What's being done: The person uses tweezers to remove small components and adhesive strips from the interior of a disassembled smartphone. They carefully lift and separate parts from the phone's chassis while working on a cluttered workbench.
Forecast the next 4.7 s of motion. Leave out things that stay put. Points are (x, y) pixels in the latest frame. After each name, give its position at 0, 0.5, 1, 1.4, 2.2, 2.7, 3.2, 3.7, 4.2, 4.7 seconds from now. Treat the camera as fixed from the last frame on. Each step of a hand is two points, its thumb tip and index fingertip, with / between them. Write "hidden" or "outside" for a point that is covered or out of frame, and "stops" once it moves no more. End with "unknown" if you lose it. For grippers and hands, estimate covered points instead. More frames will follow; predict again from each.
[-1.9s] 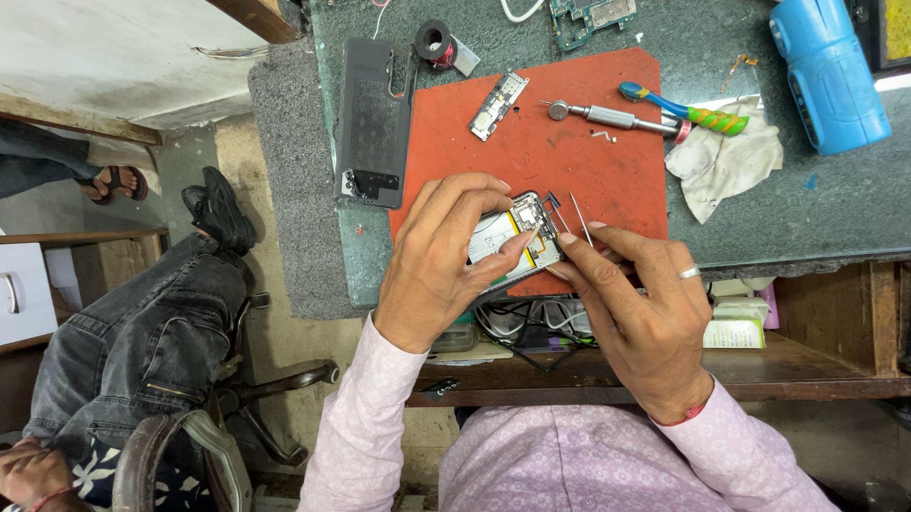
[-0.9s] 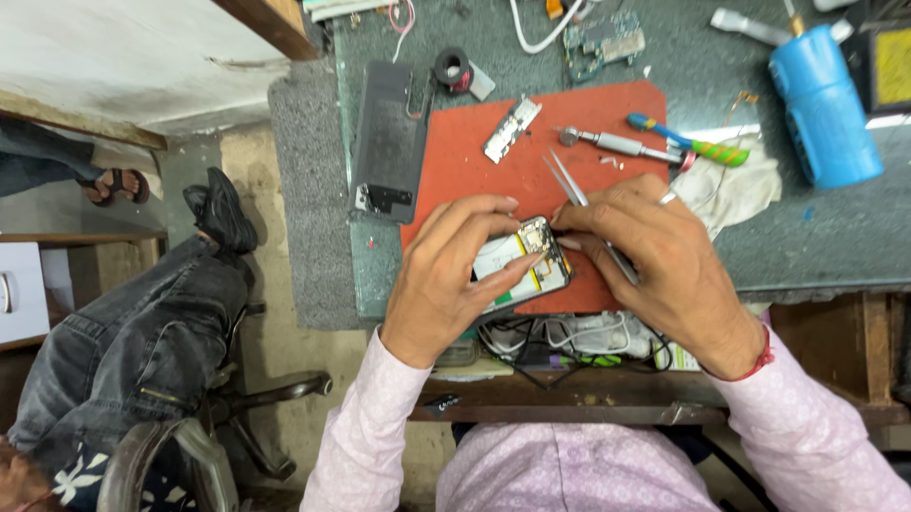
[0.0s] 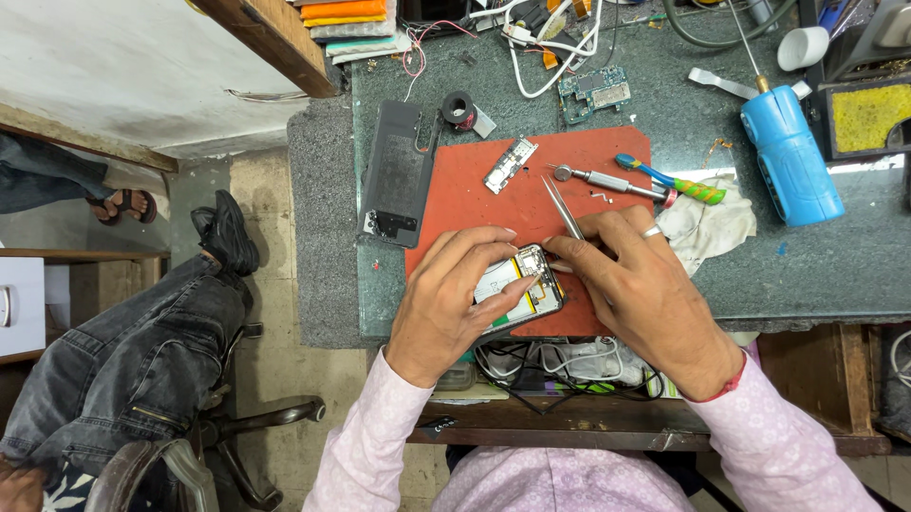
metal tweezers: (576, 233) (577, 243) (583, 246) (586, 249) (582, 257) (579, 271) (570, 278) (571, 278) (591, 267) (604, 256)
left hand: (528, 285)/(509, 251) (526, 287)/(507, 255) (527, 293)/(508, 261) (527, 296)/(507, 265) (528, 297)/(511, 260) (526, 302)/(513, 259) (514, 272)/(512, 249) (497, 355)/(486, 276) (487, 351)/(485, 260) (495, 350)/(487, 253)
right hand: (571, 271)/(552, 243) (573, 270)/(551, 247) (572, 280)/(553, 252) (567, 285)/(558, 255) (554, 318)/(551, 267) (550, 309)/(555, 276) (547, 302)/(541, 276) (547, 306)/(548, 281) (569, 289)/(567, 269) (582, 268)/(577, 251)

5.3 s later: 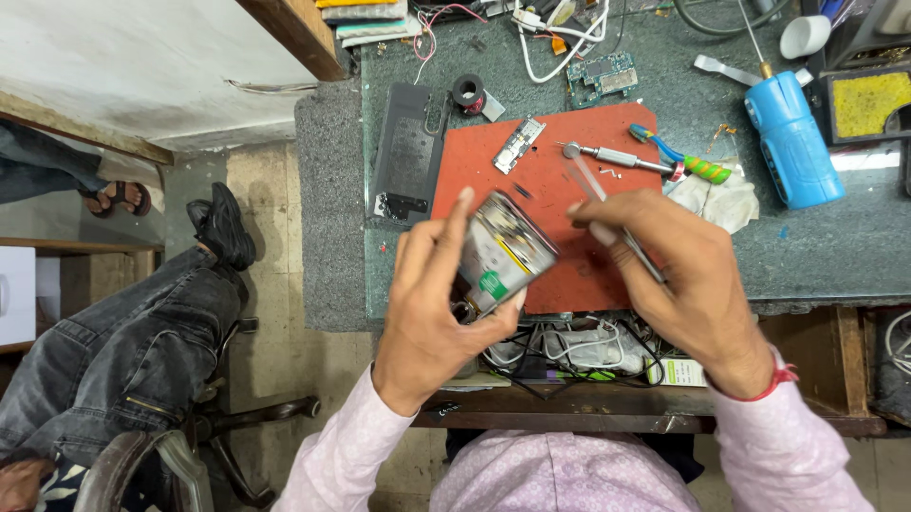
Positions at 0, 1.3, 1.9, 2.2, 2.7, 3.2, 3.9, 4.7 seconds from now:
opened smartphone chassis with battery: (492, 260) (544, 249) (558, 251) (576, 251) (602, 257) (601, 263) (591, 260) (591, 269)
metal tweezers: (616, 220) (603, 183) stops
phone display panel with orange flex cable: hidden (566, 247) (612, 246) (637, 237) (666, 229) (674, 233) (666, 243) (668, 259)
small black and silver speaker module: (498, 216) hidden hidden (592, 210) (626, 215) (631, 220) (621, 229) (619, 241)
left hand: (511, 301)/(461, 194) (552, 318)/(551, 192) (574, 313)/(564, 188) (600, 301)/(583, 175) (616, 300)/(597, 204) (613, 306)/(599, 209) (605, 309)/(591, 212) (592, 322)/(573, 231)
right hand: (607, 237)/(586, 215) (550, 329)/(540, 217) (581, 294)/(568, 225) (589, 285)/(586, 237) (589, 282)/(599, 233) (594, 276)/(613, 221) (589, 274)/(612, 223) (578, 283)/(608, 229)

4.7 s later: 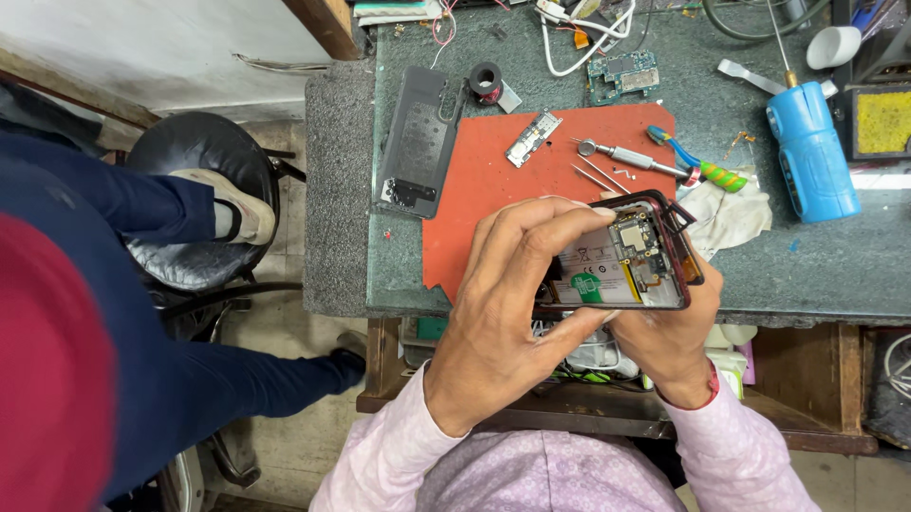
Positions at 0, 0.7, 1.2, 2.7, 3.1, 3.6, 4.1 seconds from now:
opened smartphone chassis with battery: (604, 265) (549, 256) stops
metal tweezers: (604, 178) (604, 178) (710, 211) (677, 252) (664, 251) (694, 209) (699, 211)
small black and silver speaker module: (635, 238) (597, 229) stops
left hand: (603, 319)/(593, 224) (551, 299)/(576, 210) stops
right hand: (587, 278)/(622, 226) (651, 272)/(666, 230) (753, 229)/(763, 238) (637, 233)/(642, 233) (628, 232)/(633, 228) (645, 212)/(638, 211) (653, 212)/(647, 212)

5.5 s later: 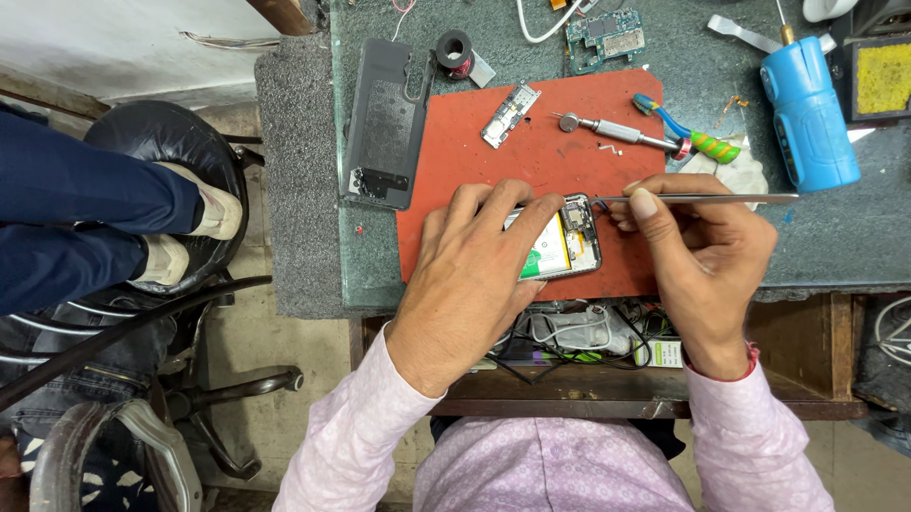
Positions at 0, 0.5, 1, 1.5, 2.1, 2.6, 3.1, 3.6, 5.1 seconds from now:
opened smartphone chassis with battery: (530, 245) (529, 244) (526, 243) (529, 246) (528, 248) (529, 247) (527, 247) (527, 248) (540, 221)
metal tweezers: (692, 198) (674, 204) (708, 191) (779, 207) (668, 259) (644, 259) (647, 259) (647, 263) (737, 131)
small black and silver speaker module: (575, 215) (574, 215) (572, 215) (576, 218) (575, 217) (575, 218) (574, 218) (574, 219) (586, 200)
left hand: (534, 288)/(556, 200) (534, 289)/(556, 198) (532, 288)/(554, 199) (533, 294)/(555, 201) (532, 294)/(554, 201) (536, 295)/(555, 203) (533, 296)/(554, 203) (531, 296)/(555, 203) (542, 271)/(566, 182)
right hand: (641, 196)/(637, 188) (623, 200)/(622, 192) (659, 190)/(654, 197) (707, 194)/(716, 199) (642, 247)/(627, 218) (632, 258)/(616, 225) (631, 253)/(617, 227) (627, 253)/(611, 226) (712, 142)/(699, 144)

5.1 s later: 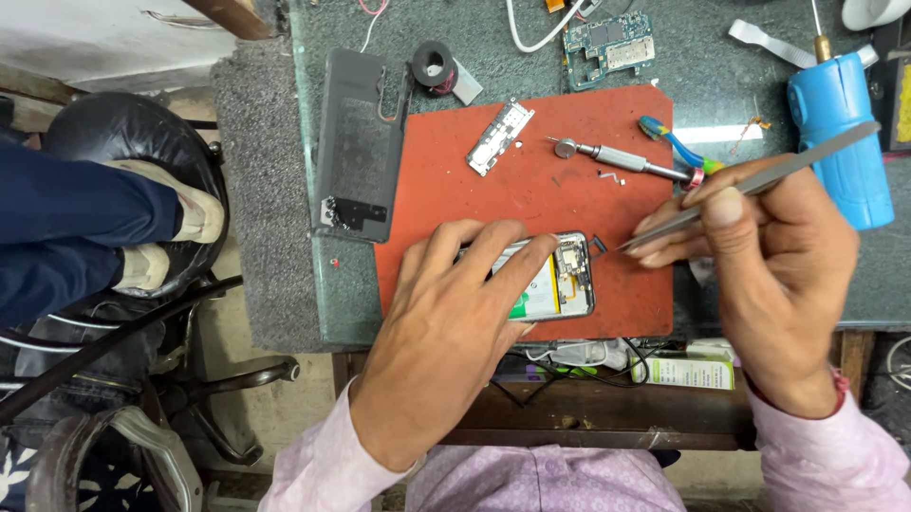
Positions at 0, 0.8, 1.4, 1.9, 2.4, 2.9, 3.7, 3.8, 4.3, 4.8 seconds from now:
opened smartphone chassis with battery: (518, 280) (514, 282) (510, 285) (509, 286) (509, 291) (508, 295) (511, 297) stops
metal tweezers: (749, 186) (677, 242) (659, 183) (653, 159) (715, 220) (686, 235) (658, 162) (661, 164) (804, 187) (746, 193)
small black and silver speaker module: (571, 257) (565, 259) (563, 264) (564, 265) (565, 271) (564, 275) (566, 277) (566, 279) (571, 283) (559, 266)
left hand: (521, 332)/(548, 240) (518, 335)/(541, 243) (515, 337)/(541, 245) (518, 333)/(541, 246) (513, 334)/(544, 251) (520, 341)/(541, 253) (518, 343)/(545, 258) (516, 343)/(543, 258) (519, 355)/(547, 267) (519, 352)/(523, 251)
right hand: (719, 197)/(704, 195) (620, 244)/(683, 213) (608, 218)/(643, 174) (608, 205)/(621, 156) (645, 240)/(651, 223) (624, 250)/(634, 249) (611, 204)/(618, 212) (615, 206)/(617, 211) (743, 202)/(752, 196) (745, 226)/(740, 200)

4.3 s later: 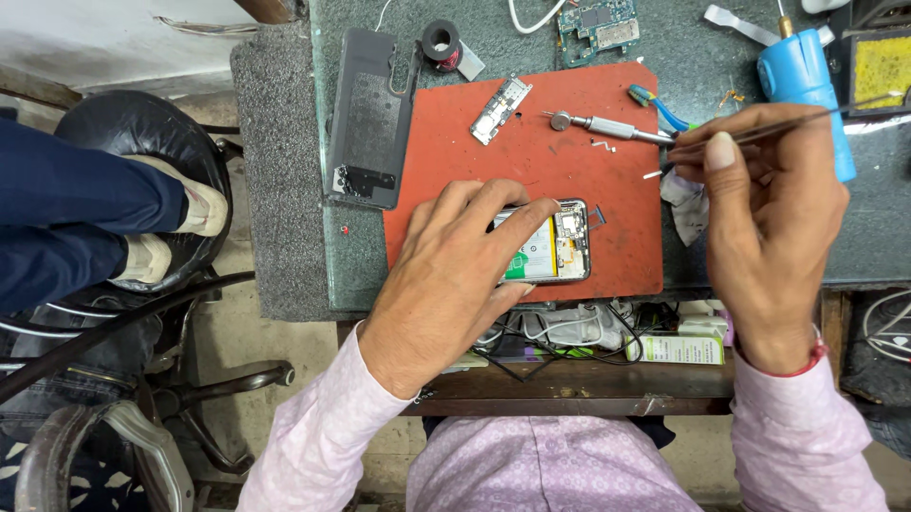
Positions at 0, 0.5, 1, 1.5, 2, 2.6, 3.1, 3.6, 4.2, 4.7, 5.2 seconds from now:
opened smartphone chassis with battery: (520, 243) (516, 238) (500, 245) (551, 362) (563, 443) (565, 442) (565, 438) (566, 438) (553, 397) (561, 392) (558, 414)
metal tweezers: (776, 129) (726, 144) (665, 166) (648, 171) stops
small black and silver speaker module: (571, 222) (560, 199) (515, 193) (545, 304) (564, 392) (566, 393) (565, 388) (564, 388) (528, 325) (533, 327) (506, 320)
left hand: (524, 295)/(549, 205) (524, 286)/(527, 183) (530, 289)/(470, 176) (540, 369)/(514, 264) (552, 421)/(553, 343) (557, 419)/(544, 338) (558, 417)/(547, 334) (554, 418)/(545, 333) (527, 363)/(503, 277) (523, 342)/(513, 315) (488, 322)/(489, 307)
right hand: (721, 134)/(729, 130) (725, 162)/(719, 141) (628, 217)/(644, 163) (597, 331)/(584, 266) (611, 359)/(589, 325) (581, 366)/(575, 353) (579, 360)/(567, 357) (584, 357)/(565, 357) (561, 425)/(566, 337) (565, 411)/(574, 329) (570, 430)/(576, 325)

